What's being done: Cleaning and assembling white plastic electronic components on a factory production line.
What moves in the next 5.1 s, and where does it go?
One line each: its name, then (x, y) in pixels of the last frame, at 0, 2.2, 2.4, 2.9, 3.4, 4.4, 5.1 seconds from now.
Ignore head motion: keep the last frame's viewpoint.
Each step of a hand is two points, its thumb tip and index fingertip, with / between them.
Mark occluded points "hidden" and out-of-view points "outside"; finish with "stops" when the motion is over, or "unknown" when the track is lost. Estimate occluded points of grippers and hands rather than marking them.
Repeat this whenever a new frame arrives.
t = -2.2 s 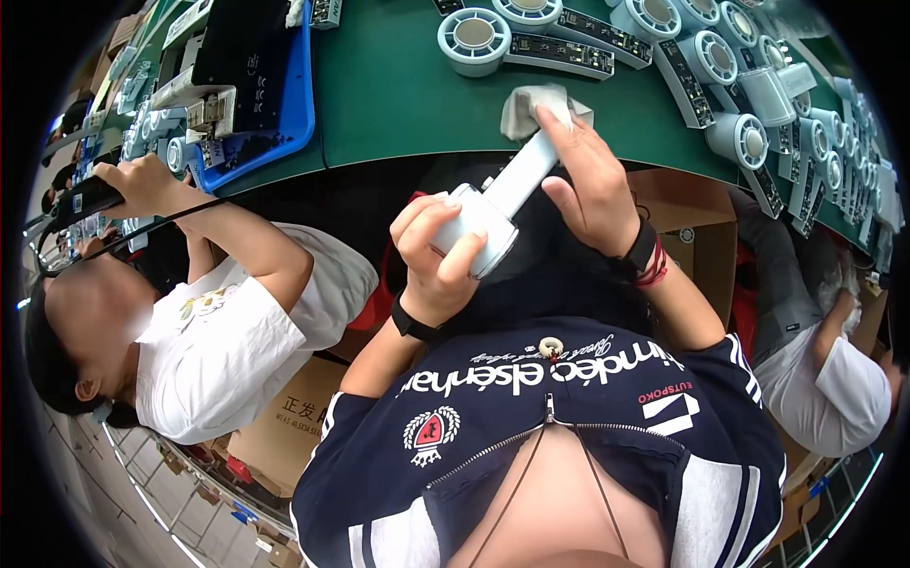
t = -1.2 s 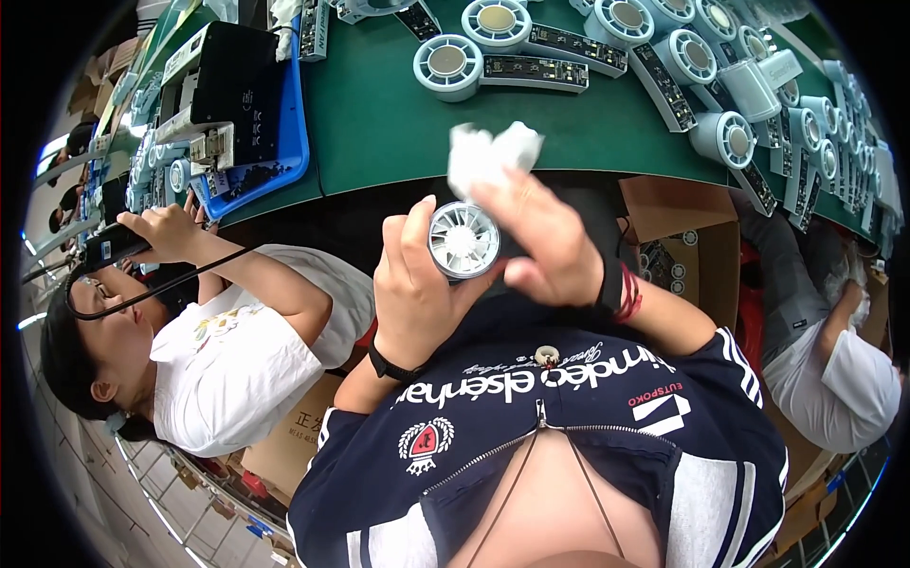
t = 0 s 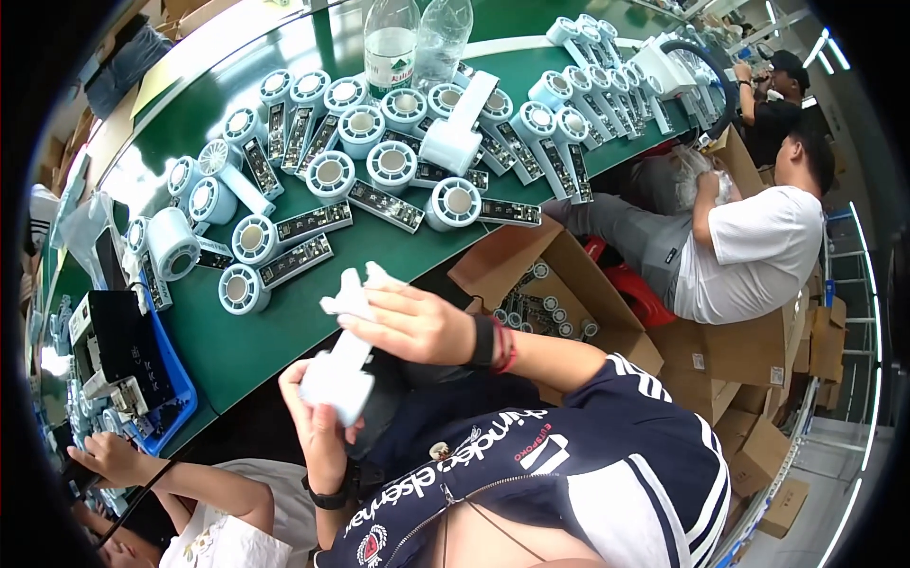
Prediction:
white wiping cloth: (355, 294) hidden (396, 424) (420, 314) (604, 72) outside (444, 244)
water bottle with green and white label: (391, 50) hidden (443, 438) (468, 436) (416, 174) (361, 22) (361, 22)
left hand: (311, 396)/(306, 360) (351, 352)/(321, 318) (469, 382)/(438, 309) (492, 443)/(503, 413) (303, 316)/(240, 291) (147, 507)/(119, 473) outside

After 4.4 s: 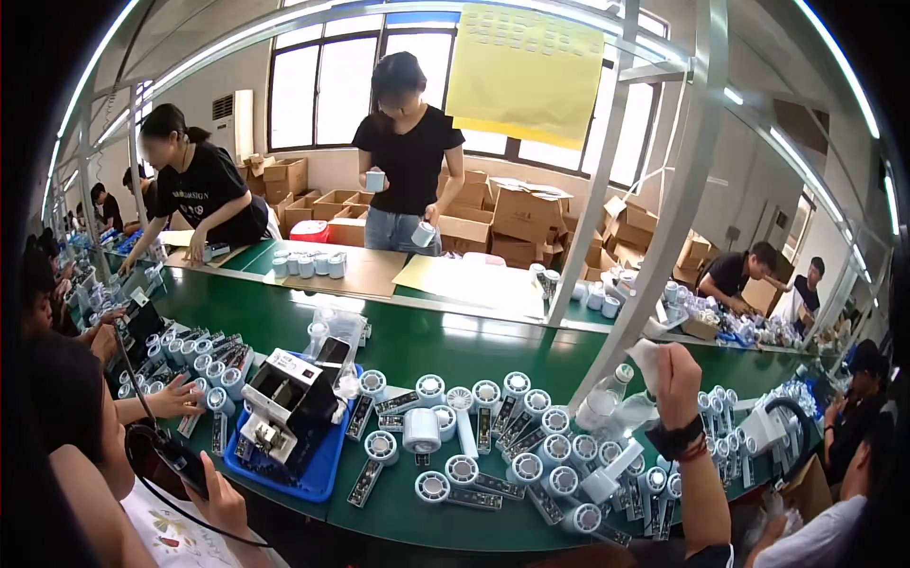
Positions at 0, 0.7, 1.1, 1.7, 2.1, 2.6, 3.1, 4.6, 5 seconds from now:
white wiping cloth: (647, 364) (570, 522) (538, 527) (524, 519) (526, 509) (533, 480) (456, 507) (508, 506) (673, 418)
light blue handheld fan: (451, 493) (451, 493) (451, 493) (451, 493) (451, 493) (454, 485) (458, 526) (492, 535) (687, 393)
left hand: (184, 455)/(199, 423) (127, 541)/(139, 505) unknown
right hand: (665, 348)/(661, 353) (594, 499)/(570, 503) (554, 506)/(535, 506) (545, 500)/(522, 499) (554, 490)/(540, 473) (547, 479)/(542, 466) (460, 542)/(467, 505) (511, 540)/(513, 513) (680, 416)/(683, 405)

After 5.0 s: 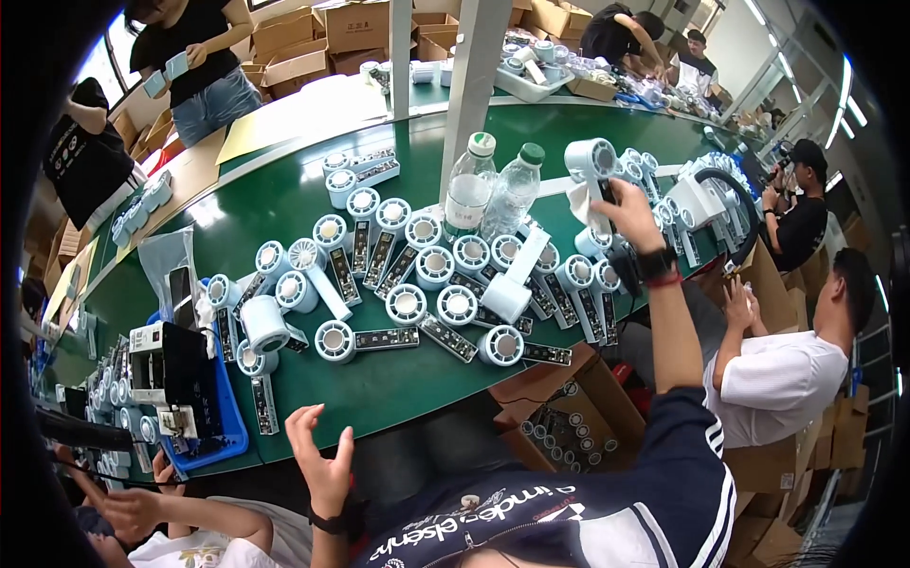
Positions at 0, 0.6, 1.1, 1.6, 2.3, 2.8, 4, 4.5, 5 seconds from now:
white wiping cloth: (584, 207) (597, 178) (623, 250) (652, 392) (469, 449) (438, 364) (439, 373) (428, 366) (401, 378)
light blue handheld fan: (357, 179) (357, 179) (401, 165) (400, 119) (340, 405) (374, 426) (370, 433) (384, 441) (413, 444)
light blue handheld fan: (353, 160) (353, 160) (405, 148) (402, 107) (324, 375) stops
left hand: (354, 437)/(328, 410) (307, 444)/(289, 416) (404, 167)/(377, 121) (398, 143)/(377, 108) (355, 420)/(322, 373) (386, 446)/(345, 422) (391, 452)/(341, 434) (398, 461)/(369, 447) (416, 471)/(430, 477)
right hand: (593, 204)/(594, 190) (602, 175)/(601, 168) (654, 252)/(658, 250) (680, 376)/(680, 372) (474, 427)/(453, 422) (476, 340)/(449, 328) (456, 354)/(448, 333) (453, 372)/(435, 359) (427, 426)/(407, 388)

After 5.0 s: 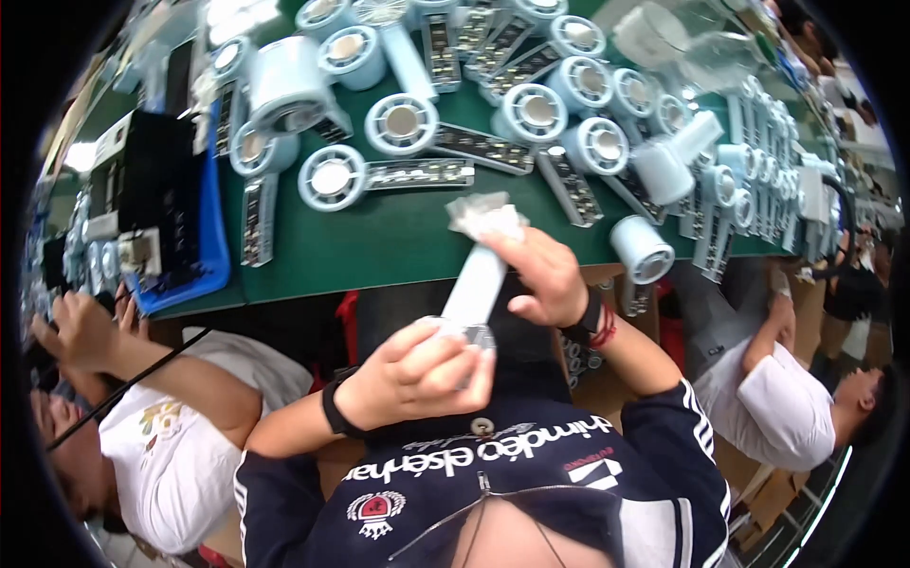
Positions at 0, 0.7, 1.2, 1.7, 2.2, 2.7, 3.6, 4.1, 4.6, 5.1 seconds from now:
white wiping cloth: (485, 217) (476, 226) (486, 197) (717, 231) (686, 221) (731, 261) (487, 242) (494, 270) (493, 300) (706, 242)
light blue handheld fan: (466, 315) (430, 341) (589, 352) (602, 346) (613, 329) (513, 323) (471, 331) (482, 339) (480, 333) (768, 205)
light blue handheld fan: (641, 261) (641, 261) (641, 261) (641, 261) (655, 237) stops
left hand: (457, 353)/(481, 374) (423, 381)/(412, 346) (564, 361)/(603, 315) (572, 371)/(599, 303) (593, 362)/(610, 286) (503, 352)/(505, 301) (466, 355)/(479, 371) (476, 366)/(508, 387) (441, 322)/(492, 348) (370, 286)/(301, 207)
right hand: (505, 303)/(485, 234) (502, 280)/(470, 226) (528, 199)/(475, 171) (736, 258)/(742, 224) (672, 230)/(703, 213) (752, 276)/(749, 245) (489, 390)/(451, 305) (537, 336)/(499, 265) (512, 371)/(483, 315) (722, 236)/(721, 216)

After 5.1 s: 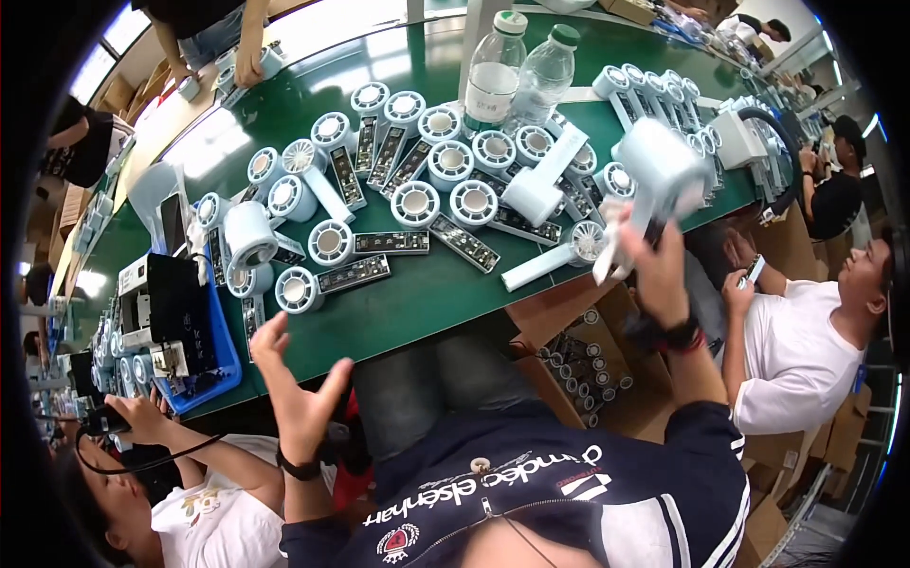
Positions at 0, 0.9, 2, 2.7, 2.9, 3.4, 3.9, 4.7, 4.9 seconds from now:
white wiping cloth: (613, 241) (659, 128) (349, 349) (389, 299) (377, 339) (378, 316) (368, 311) (382, 301) (454, 301)
light blue handheld fan: (250, 295) (259, 280) (376, 343) (383, 376) (381, 388) (376, 384) (364, 374) (355, 374) (417, 363)
left hand: (344, 363)/(282, 314) (263, 292)/(241, 255) (376, 387)/(354, 377) (390, 397)/(385, 396) (390, 400)/(388, 399) (395, 401)/(354, 381) (398, 414)/(344, 374) (323, 397)/(346, 368) (341, 371)/(389, 358)
right hand: (624, 229)/(618, 212) (646, 103)/(651, 99) (359, 384)/(348, 332) (394, 381)/(379, 313) (398, 407)/(374, 341) (392, 363)/(380, 309) (385, 400)/(363, 331) (402, 347)/(370, 316) (459, 344)/(447, 323)

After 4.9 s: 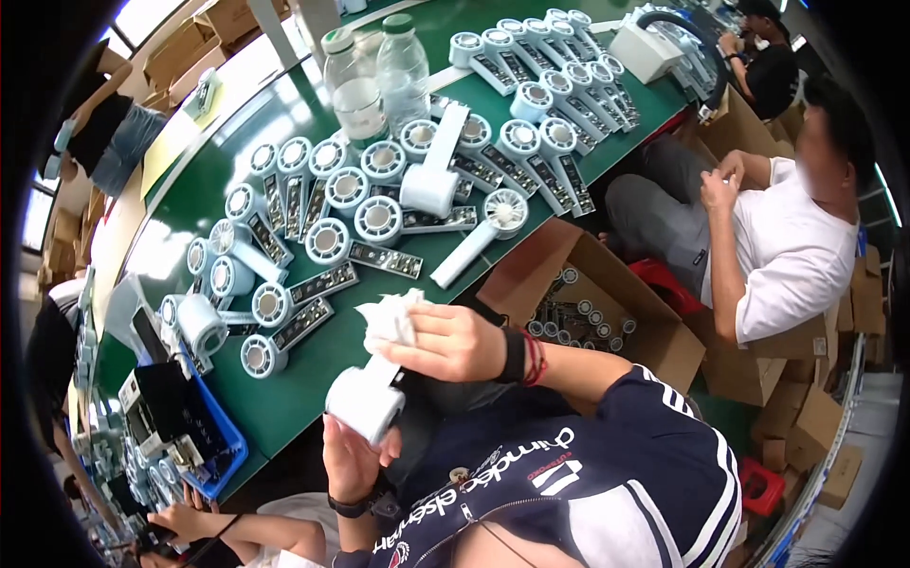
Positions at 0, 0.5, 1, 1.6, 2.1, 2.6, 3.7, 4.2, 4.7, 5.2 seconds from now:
white wiping cloth: (388, 318) (630, 102) (617, 148) (327, 356) (333, 355) (346, 330) (408, 329) (645, 115) (659, 127) (341, 377)
light blue handheld fan: (279, 342) (279, 342) (287, 386) (352, 412) (354, 415) (380, 401) (410, 405) (650, 86) hidden hidden
light blue handheld fan: (373, 388) (627, 81) hidden hidden hidden hidden hidden hidden hidden hidden
light blue handheld fan: hidden hidden hidden (240, 395) (240, 395) (240, 395) (240, 395) (234, 394) (275, 428) (371, 421)
left hand: (312, 416)/(354, 389) (241, 372)/(230, 377) (291, 392)/(262, 376) (394, 413)/(333, 421) (391, 422)/(332, 420) (408, 420)/(406, 416) (442, 437)/(403, 412) (254, 388)/(199, 373) (294, 441)/(256, 425) (378, 424)/(363, 424)
right hand: (411, 356)/(385, 342) (621, 92)/(632, 90) (643, 140)/(623, 118) (366, 423)/(333, 383) (375, 374)/(336, 359) (408, 353)/(352, 349) (425, 360)/(398, 338) (642, 93)/(653, 93) (666, 115)/(660, 97) (384, 420)/(358, 385)

